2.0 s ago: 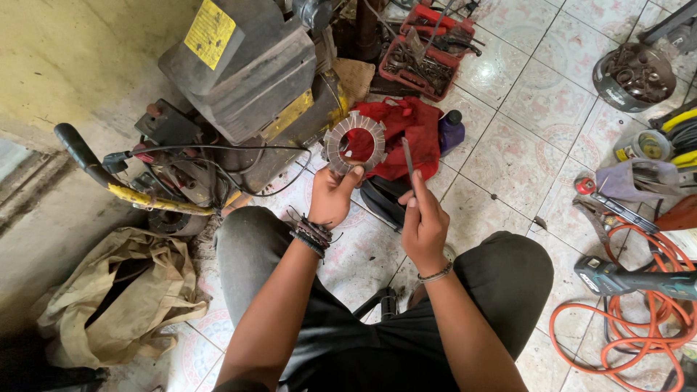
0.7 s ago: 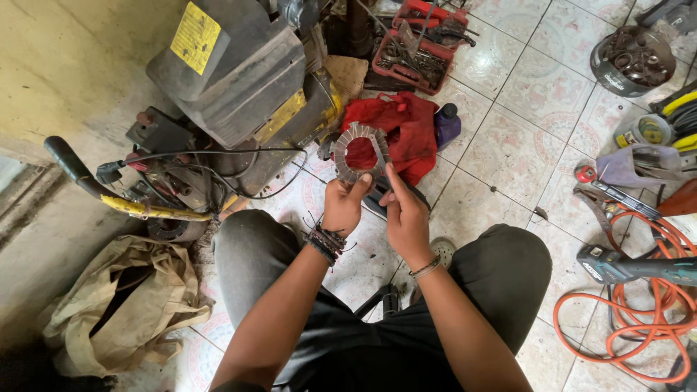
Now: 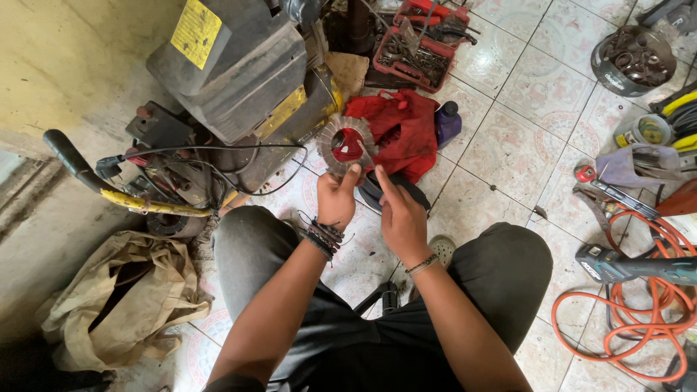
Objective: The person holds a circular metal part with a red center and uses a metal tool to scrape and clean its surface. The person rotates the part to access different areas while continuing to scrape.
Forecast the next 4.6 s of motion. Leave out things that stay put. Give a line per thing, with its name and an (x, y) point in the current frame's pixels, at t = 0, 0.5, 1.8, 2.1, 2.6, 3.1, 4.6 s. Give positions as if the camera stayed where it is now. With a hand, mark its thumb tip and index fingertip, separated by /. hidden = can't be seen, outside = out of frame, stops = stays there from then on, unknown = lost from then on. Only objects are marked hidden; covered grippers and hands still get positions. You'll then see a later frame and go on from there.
ring-shaped metal clutch plate: (346, 145) (309, 134) (362, 160) (363, 161) (366, 166) (318, 142) (315, 143)
thin hacksaw blade: (390, 192) (384, 194) (407, 204) (402, 205) (402, 204) (395, 204) (392, 206)
left hand: (355, 171)/(362, 176) (326, 152)/(337, 159) (376, 176)/(381, 178) (378, 177)/(383, 180) (379, 182)/(386, 185) (336, 156)/(344, 161) (334, 157)/(340, 164)
right hand: (390, 197)/(379, 169) (388, 205)/(371, 178) (405, 178)/(392, 208) (397, 187)/(384, 194) (397, 190)/(385, 201) (391, 194)/(377, 197) (389, 196)/(376, 196)

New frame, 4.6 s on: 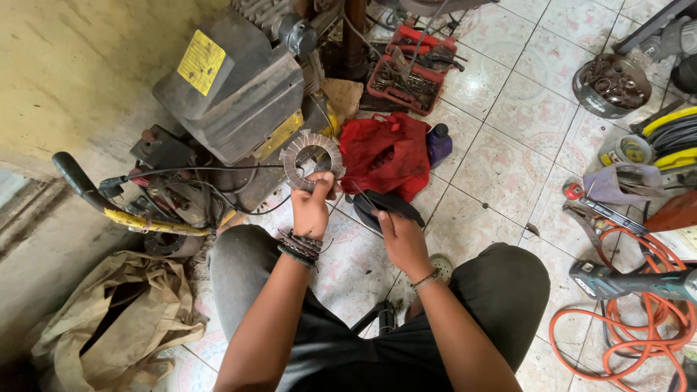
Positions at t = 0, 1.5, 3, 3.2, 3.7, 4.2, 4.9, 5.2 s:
ring-shaped metal clutch plate: (313, 162) (377, 187) (363, 179) (338, 165) (358, 172) (376, 191) (357, 179) (348, 174)
thin hacksaw blade: (387, 222) (408, 223) (395, 218) (390, 221) (409, 219) (409, 222) (396, 219) (393, 221)
left hand: (331, 176)/(337, 182) (388, 209)/(391, 207) (371, 201)/(376, 200) (351, 185)/(357, 183) (366, 195)/(367, 191) (392, 213)/(394, 206) (371, 195)/(372, 196) (364, 188)/(367, 189)
right hand: (383, 213)/(371, 213) (401, 199)/(391, 202) (393, 204)/(377, 219) (386, 207)/(368, 212) (407, 196)/(386, 197) (399, 201)/(394, 200) (393, 197)/(381, 228) (391, 207)/(373, 210)

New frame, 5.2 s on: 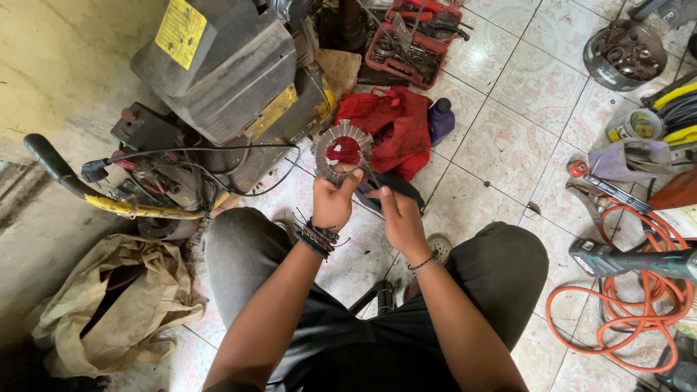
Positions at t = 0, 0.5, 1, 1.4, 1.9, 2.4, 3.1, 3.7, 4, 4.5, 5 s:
ring-shaped metal clutch plate: (343, 154) (340, 155) (346, 160) (333, 152) (312, 145) (321, 147) (343, 157) (342, 157) (349, 160) (347, 159) (329, 150)
left hand: (360, 169)/(363, 170) (357, 170)/(362, 172) (363, 176)/(367, 181) (351, 167)/(358, 174) (336, 159)/(340, 161) (343, 161)/(347, 164) (354, 177)/(359, 181) (360, 173)/(358, 188) (362, 178)/(362, 196) (363, 176)/(365, 185) (347, 162)/(351, 169)
right hand: (389, 188)/(370, 191) (383, 188)/(367, 194) (384, 188)/(370, 196) (379, 187)/(364, 195) (389, 189)/(367, 197) (380, 191)/(363, 196) (378, 187)/(365, 195) (382, 189)/(367, 202) (382, 187)/(374, 202) (380, 186)/(368, 202) (379, 188)/(365, 204)

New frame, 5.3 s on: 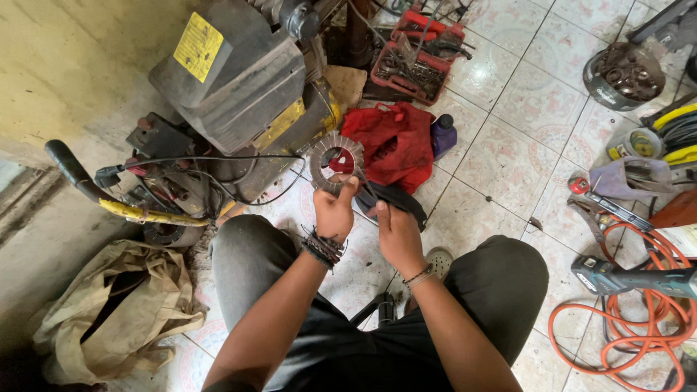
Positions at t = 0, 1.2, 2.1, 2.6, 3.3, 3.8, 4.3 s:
ring-shaped metal clutch plate: (337, 163) (330, 158) (351, 171) (351, 170) (345, 167) (356, 174) (316, 154)
left hand: (355, 178)/(358, 186) (348, 172)/(353, 175) (367, 184)/(370, 186) (364, 185)/(368, 193) (362, 181)/(365, 191) (367, 190)/(371, 202) (336, 168)/(342, 173)

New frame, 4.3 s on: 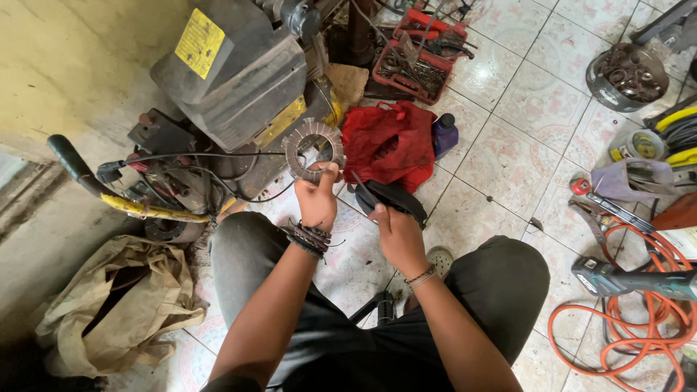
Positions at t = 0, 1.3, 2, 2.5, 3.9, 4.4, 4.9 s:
ring-shaped metal clutch plate: (315, 151) (336, 161) (360, 176) (312, 150) (305, 149) (335, 155) (335, 154)
left hand: (334, 165)/(340, 170) (353, 176)/(358, 182) (374, 192)/(378, 200) (332, 165)/(337, 166) (325, 161)/(331, 165) (355, 171)/(360, 173) (353, 171)/(360, 173)

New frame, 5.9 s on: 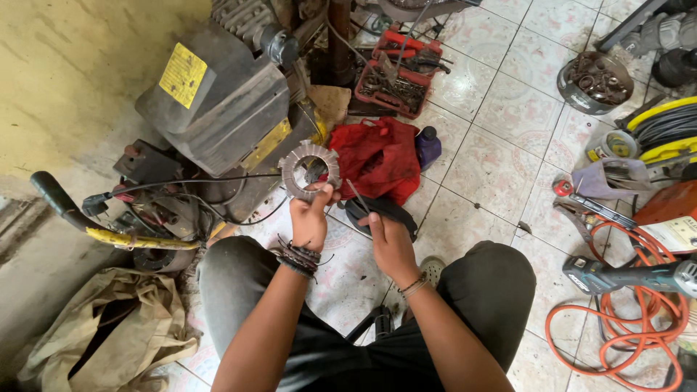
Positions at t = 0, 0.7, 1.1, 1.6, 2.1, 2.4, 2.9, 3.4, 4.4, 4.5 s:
ring-shaped metal clutch plate: (310, 172) (338, 182) (304, 168) (317, 173) (343, 189) (336, 184) (342, 189) (301, 171) (316, 175) (316, 175)
left hand: (330, 186)/(334, 187) (355, 198)/(358, 201) (326, 181)/(329, 182) (337, 187)/(341, 188) (360, 203)/(363, 213) (350, 198)/(356, 212) (359, 202)/(366, 211) (321, 183)/(327, 186) (333, 186)/(339, 188) (334, 187)/(339, 188)

